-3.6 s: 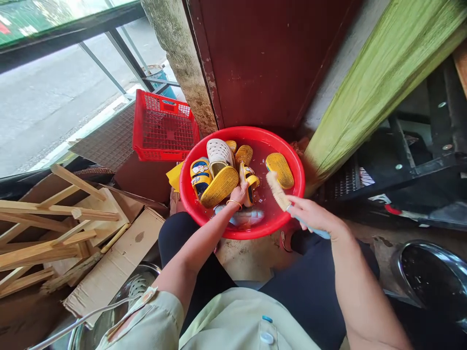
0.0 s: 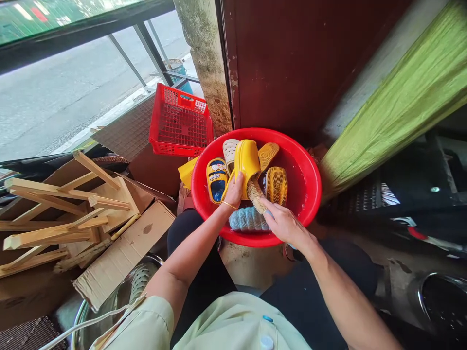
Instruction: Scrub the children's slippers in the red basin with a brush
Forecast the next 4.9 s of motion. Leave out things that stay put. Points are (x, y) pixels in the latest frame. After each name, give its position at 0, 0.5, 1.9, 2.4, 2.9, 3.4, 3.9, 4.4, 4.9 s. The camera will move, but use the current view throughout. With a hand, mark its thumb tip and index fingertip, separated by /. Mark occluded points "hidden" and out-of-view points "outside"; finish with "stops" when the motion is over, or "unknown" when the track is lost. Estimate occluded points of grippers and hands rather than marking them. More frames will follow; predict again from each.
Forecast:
scrub brush with blue handle: (260, 202) (256, 199) (297, 199) (295, 198) (296, 196) (299, 191) (296, 185) (287, 180) (268, 201)
yellow child's clog: (247, 165) (238, 166) (227, 165) (214, 173) stops
light blue child's clog: (248, 220) (248, 220) (248, 220) (268, 218) (267, 212) (260, 197) (254, 190) (255, 192) (254, 186)
left hand: (240, 170)/(248, 169) (240, 173)/(243, 168) (233, 170)/(224, 160) (266, 236)/(268, 210) (262, 227)/(265, 198) (255, 212)/(255, 180) (254, 192)/(253, 178) (255, 195)/(255, 181) unknown
right hand: (266, 215)/(256, 199) (260, 209)/(251, 196) (301, 209)/(295, 194) (299, 208)/(294, 195) (299, 207)/(295, 193) (303, 204)/(299, 190) (296, 200)/(295, 184) (287, 192)/(285, 177) (271, 211)/(266, 197)

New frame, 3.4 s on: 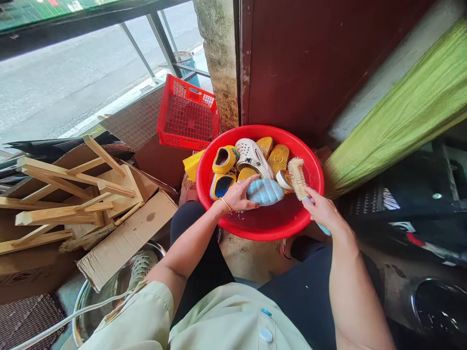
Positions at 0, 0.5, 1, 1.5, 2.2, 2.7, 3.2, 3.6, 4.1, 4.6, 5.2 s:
scrub brush with blue handle: (302, 190) (300, 183) (291, 177) (271, 196) (267, 193) (258, 199) (287, 204) (301, 188) (281, 188) (294, 178) (311, 178)
light blue child's clog: (265, 192) (258, 186) (260, 188) (261, 181) (263, 171) (242, 161) (260, 170) (254, 170) (257, 175) (260, 182) (261, 179)
yellow and teal cartoon slipper: (278, 158) (278, 158) (278, 158) (278, 158) (278, 158) (278, 158) (278, 158) (278, 158) (278, 158) (278, 158) (303, 159)
left hand: (258, 207)/(260, 176) (258, 187)/(258, 174) (259, 189)/(259, 177) unknown
right hand: (305, 202)/(302, 188) (299, 198)/(298, 182) (290, 190)/(290, 175) (273, 207)/(269, 193) (264, 195)/(257, 189) (267, 214)/(256, 201) (291, 212)/(284, 201) (300, 196)/(297, 184) (282, 197)/(277, 187) (296, 187)/(294, 175) (311, 184)/(311, 174)

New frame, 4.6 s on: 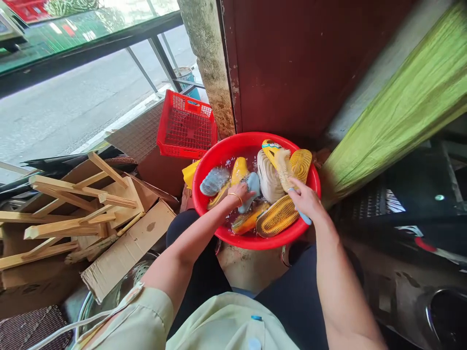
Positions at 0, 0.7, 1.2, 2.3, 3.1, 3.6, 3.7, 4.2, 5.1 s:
scrub brush with blue handle: (289, 183) (306, 182) (301, 172) (280, 189) (267, 182) (269, 188) (264, 187) (260, 185) (266, 181)
yellow and teal cartoon slipper: (300, 166) (293, 166) hidden (252, 195) (238, 177) (237, 177) (241, 184) (241, 181) hidden
left hand: (255, 192)/(250, 189) (300, 185)/(285, 168) unknown
right hand: (291, 192)/(289, 180) (306, 189)/(307, 178) (298, 184)/(303, 171) (280, 199)/(279, 185) (271, 199)/(269, 185) (274, 204)/(271, 189) (274, 202)/(271, 188) (270, 203)/(264, 188) (272, 199)/(269, 186)

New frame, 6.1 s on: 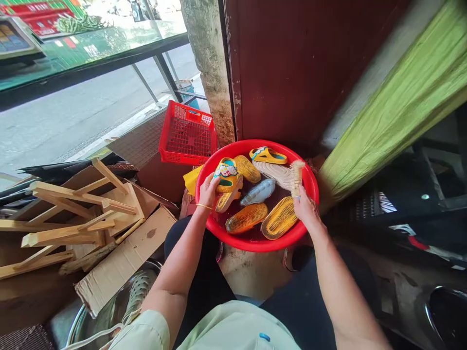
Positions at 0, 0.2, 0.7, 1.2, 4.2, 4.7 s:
scrub brush with blue handle: (297, 185) (293, 193) (287, 193) (280, 190) (258, 201) (268, 205)
yellow and teal cartoon slipper: hidden (224, 181) (230, 180) (230, 181) hidden (245, 199)
right hand: (295, 198)/(300, 184) (295, 204)/(293, 190) (289, 209)/(285, 201) (281, 205)/(280, 189) (260, 214)/(256, 200) (266, 210)/(263, 203)

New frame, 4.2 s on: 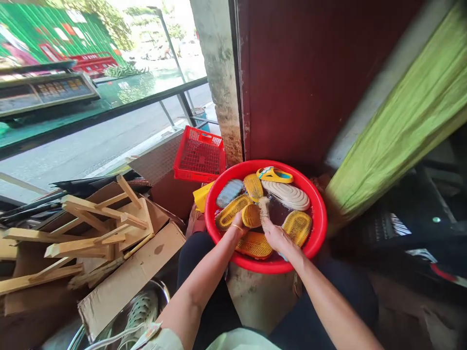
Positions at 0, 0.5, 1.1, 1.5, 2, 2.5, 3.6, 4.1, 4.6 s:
scrub brush with blue handle: (266, 216) (275, 220) (280, 219) (283, 216) (283, 215) (273, 208) (275, 208) (278, 214) (260, 218)
yellow and teal cartoon slipper: hidden (252, 214) (257, 218) (275, 219) stops
yellow and navy cartoon slipper: (233, 210) (233, 210) (233, 210) (242, 202) (243, 201) (252, 211) (251, 206) (252, 206) (255, 206)
right hand: (268, 230)/(263, 216) (273, 226)/(271, 219) (279, 224)/(277, 213) (287, 230)/(282, 217) (288, 227)/(283, 213) (278, 222)/(274, 207) (276, 215)/(274, 204) (279, 226)/(275, 211) (269, 234)/(259, 217)

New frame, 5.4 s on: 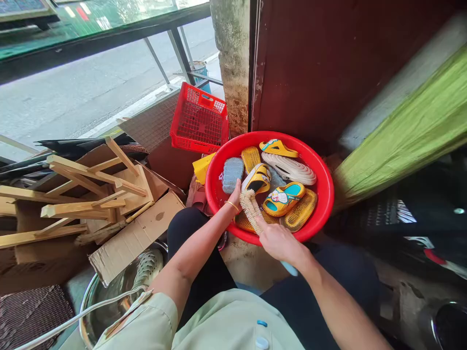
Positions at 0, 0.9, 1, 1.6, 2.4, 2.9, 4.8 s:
scrub brush with blue handle: (259, 222) (286, 219) (290, 215) (289, 205) (293, 191) (266, 199) (270, 203)
yellow and navy cartoon slipper: (256, 181) (253, 179) (258, 187) (253, 199) (253, 199) hidden hidden
yellow child's clog: (250, 222) (250, 222) (250, 222) (262, 220) (255, 185) (250, 192) (255, 193)
left hand: (240, 178)/(257, 187) (239, 176)/(238, 178) (250, 189)/(242, 178) (250, 227)/(252, 209) (254, 198)/(245, 173) (249, 205)/(241, 179) (257, 201)/(257, 192)
right hand: (264, 234)/(255, 212) (283, 229)/(276, 215) (289, 224)/(283, 208) (288, 213)/(286, 198) (289, 200)/(290, 185) (268, 212)/(264, 198) (268, 217)/(264, 199)

